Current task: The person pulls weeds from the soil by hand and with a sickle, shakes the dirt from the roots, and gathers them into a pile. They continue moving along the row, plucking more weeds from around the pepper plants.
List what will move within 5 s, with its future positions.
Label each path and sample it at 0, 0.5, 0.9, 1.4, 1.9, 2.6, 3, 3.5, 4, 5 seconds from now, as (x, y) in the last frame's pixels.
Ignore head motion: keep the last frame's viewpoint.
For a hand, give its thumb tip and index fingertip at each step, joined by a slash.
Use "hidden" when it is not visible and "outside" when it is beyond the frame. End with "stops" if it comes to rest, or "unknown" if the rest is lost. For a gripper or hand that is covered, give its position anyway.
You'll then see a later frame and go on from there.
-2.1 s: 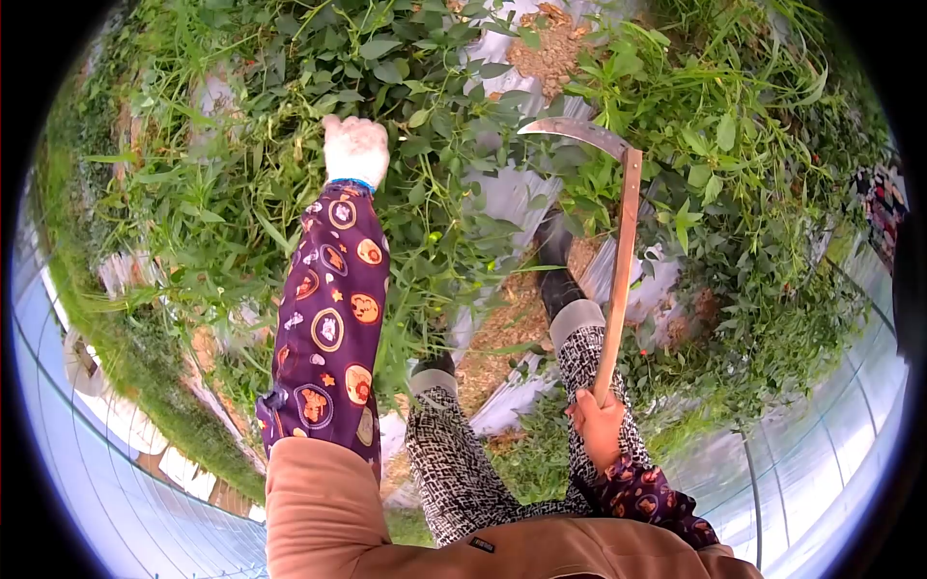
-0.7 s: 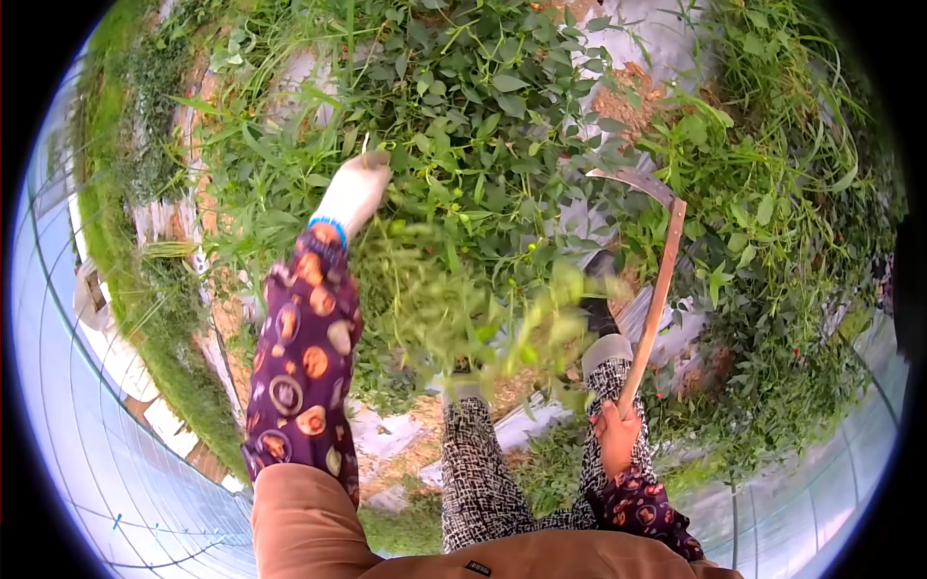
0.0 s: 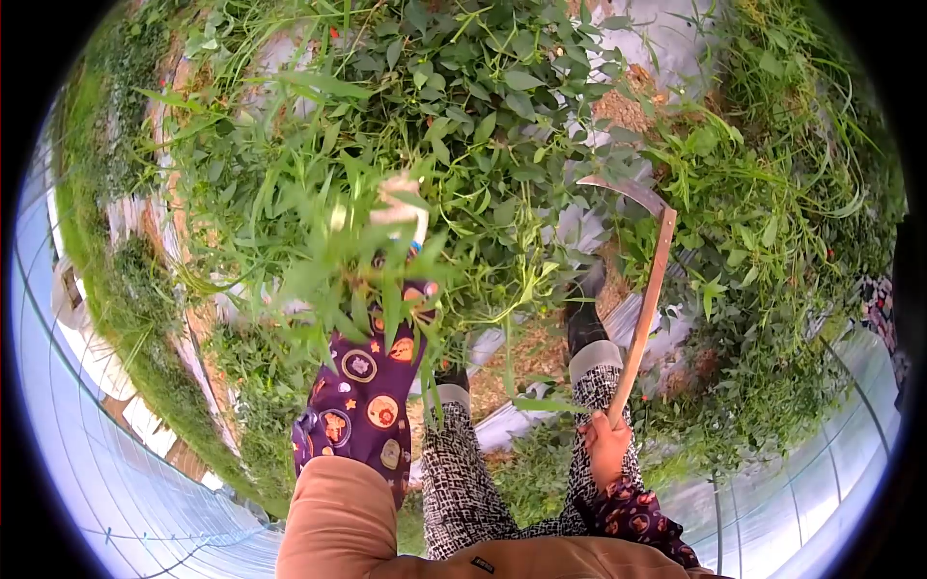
sickle with wooden handle: (655, 287) (653, 286) (696, 164) (578, 151) hidden hidden hidden hidden hidden hidden
bunch of green weeds: (362, 253) (460, 321) (503, 364) (510, 378) (491, 388) (468, 393) (469, 432) (456, 454) (460, 440) (459, 438)
left hand: (404, 199)/(400, 195) (438, 319)/(433, 314) (492, 403)/(486, 388) (512, 398)/(510, 398) (486, 390)/(488, 391) (443, 371)/(456, 361) (465, 415)/(472, 407) (418, 458)/(421, 455) (432, 441)/(440, 439) (435, 436)/(443, 437)
right hand: (598, 412)/(595, 424) (600, 408)/(596, 423) (658, 239)/(655, 253) (566, 208)/(569, 203) (439, 237)/(444, 241) (469, 352)/(469, 362) (458, 422)/(466, 418) (450, 225)/(454, 220) (455, 283)/(447, 295) (478, 244)/(470, 228)

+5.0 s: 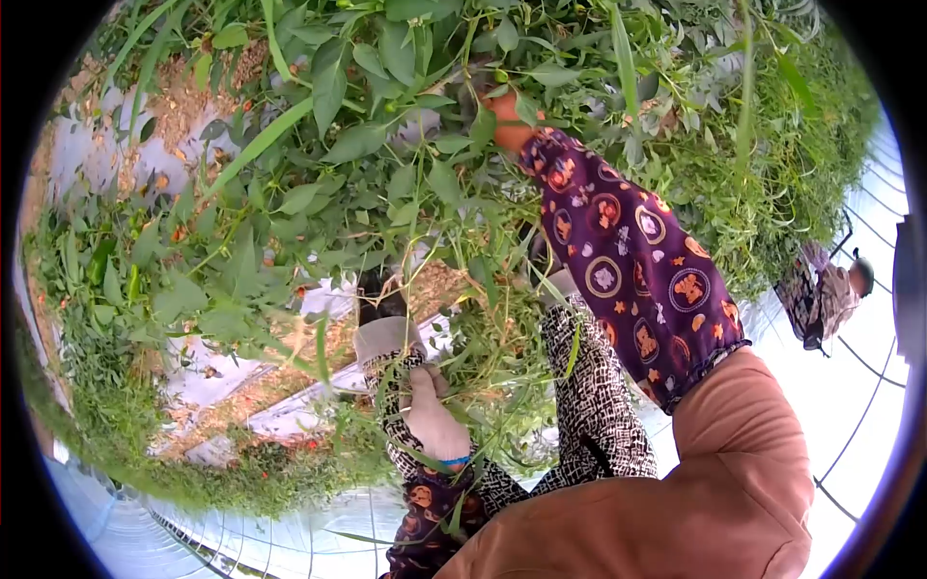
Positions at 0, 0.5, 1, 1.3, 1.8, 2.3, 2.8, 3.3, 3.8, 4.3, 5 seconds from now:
bunch of green weeds: (463, 369) (472, 361) (485, 359) (483, 334) (431, 404) (459, 343) (477, 327) (500, 333) (486, 320) (511, 305) (478, 310)
left hand: (418, 370)/(432, 371) (428, 358)/(441, 361) (429, 354)/(439, 354) (465, 369)/(468, 360) (360, 465)/(384, 455) (424, 387)/(442, 389) (445, 371)/(466, 376) (483, 356)/(493, 369) (479, 355)/(484, 376) (495, 371)/(479, 349) (461, 350)/(451, 353)
right hand: (484, 111)/(482, 90) (491, 136)/(481, 125) (538, 71)/(548, 83) (493, 345)/(496, 345) (509, 195)/(494, 183) (491, 105)/(493, 95) (599, 176)/(585, 173) (536, 244)/(522, 220) (574, 100)/(567, 98) (488, 350)/(471, 340) (582, 53)/(579, 50)

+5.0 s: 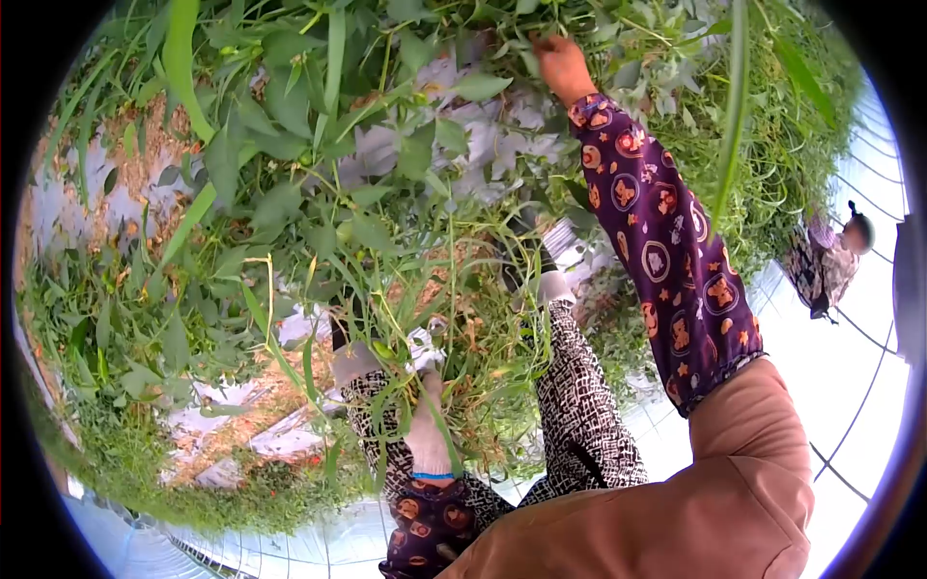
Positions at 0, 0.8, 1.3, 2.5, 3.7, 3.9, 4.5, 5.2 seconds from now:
bunch of green weeds: (442, 333) (433, 323) (430, 314) (460, 454) outside (291, 574) (259, 366) (413, 203)
left hand: (426, 377)/(420, 378) (433, 375)/(438, 375) (430, 375)/(427, 374) (396, 510)/(409, 489) outside outside (332, 409)/(296, 383) (488, 214)/(490, 220)
right hand: (532, 43)/(529, 41) (461, 51)/(460, 36) (496, 36)/(496, 25) (521, 544)/(500, 526) (682, 319)/(671, 318) (725, 259)/(708, 258) (358, 67)/(382, 55) (473, 149)/(468, 149)

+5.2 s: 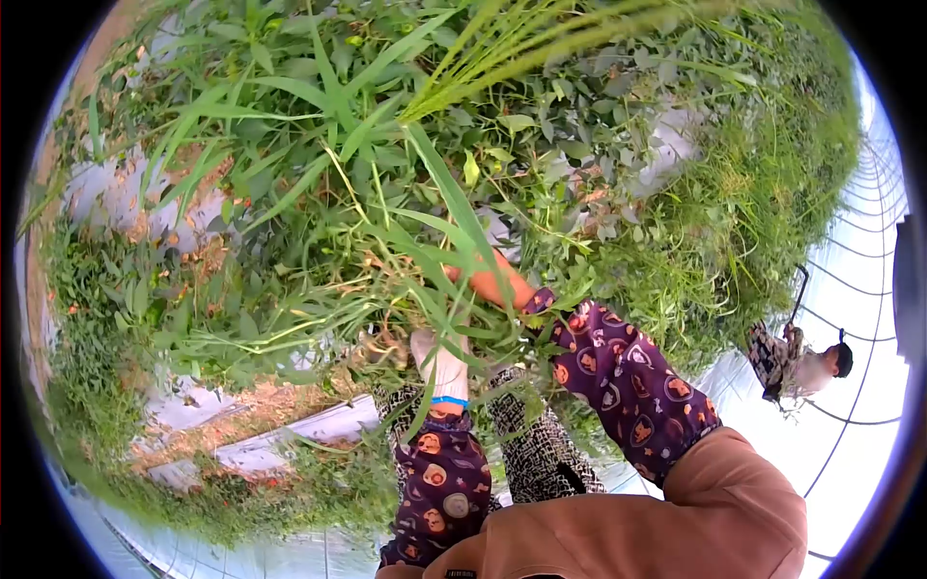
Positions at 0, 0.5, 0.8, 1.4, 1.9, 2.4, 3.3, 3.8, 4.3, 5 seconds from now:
bunch of green weeds: (406, 297) (448, 307) (444, 296) (448, 298) (509, 351) (465, 311) (549, 510) outside outside (241, 478)
left hand: (449, 311)/(450, 314) (485, 340)/(476, 316) (489, 355)/(504, 328) (497, 355)/(512, 335) (523, 387)/(523, 361) (491, 333)/(504, 329) (533, 571)/(537, 561) outside unknown
right hand: (445, 273)/(443, 270) (489, 145)/(489, 152) (498, 141)/(492, 139) (507, 149)/(496, 149) (556, 192)/(543, 205) (584, 296)/(579, 307) outside/(553, 576) outside (593, 285)/(577, 274) (531, 281)/(517, 283)

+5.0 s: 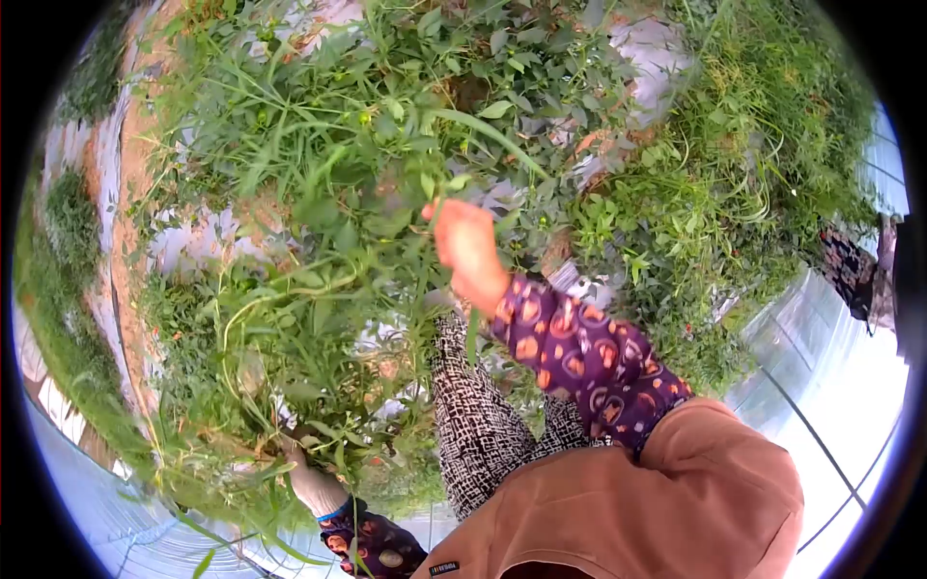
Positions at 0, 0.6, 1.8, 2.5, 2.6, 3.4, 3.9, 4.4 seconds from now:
bunch of green weeds: (282, 384) (266, 383) (332, 372) (289, 380) (278, 363) (313, 270) (297, 352) (364, 259)
left hand: (288, 442)/(296, 426) (277, 449)/(285, 439) (315, 426)/(324, 421) (297, 421)/(304, 412) (299, 411)/(299, 401) (349, 321)/(344, 313) (313, 402)/(321, 396) (395, 321)/(394, 313)
right hand: (439, 214)/(425, 219) (384, 291)/(376, 287) (466, 90)/(461, 95) (338, 316)/(349, 327) (332, 353)/(347, 355) (354, 103)/(351, 119) (338, 299)/(346, 314) (407, 377)/(406, 365)

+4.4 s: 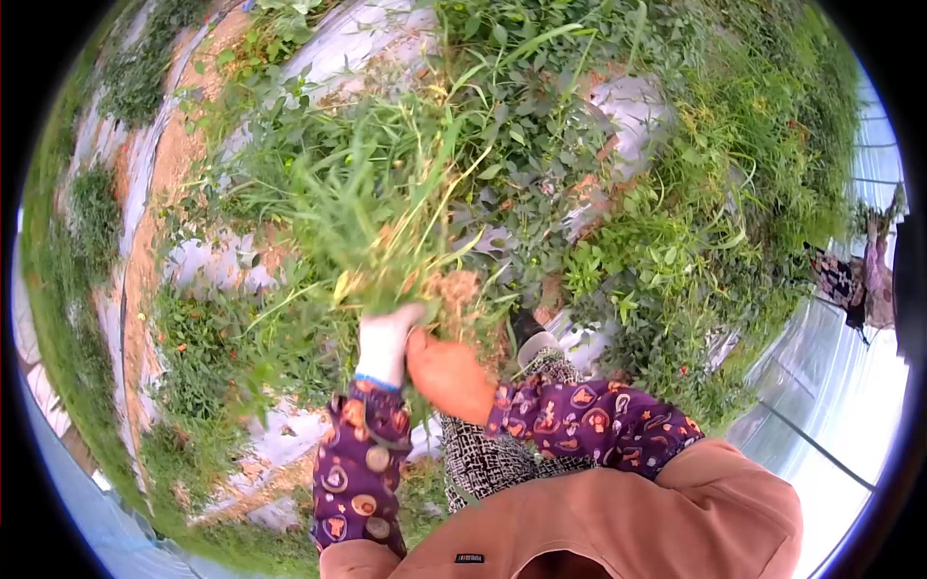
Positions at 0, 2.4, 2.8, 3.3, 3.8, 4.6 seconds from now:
bunch of green weeds: (391, 253) hidden (363, 426) (327, 430) (364, 514) (398, 505)

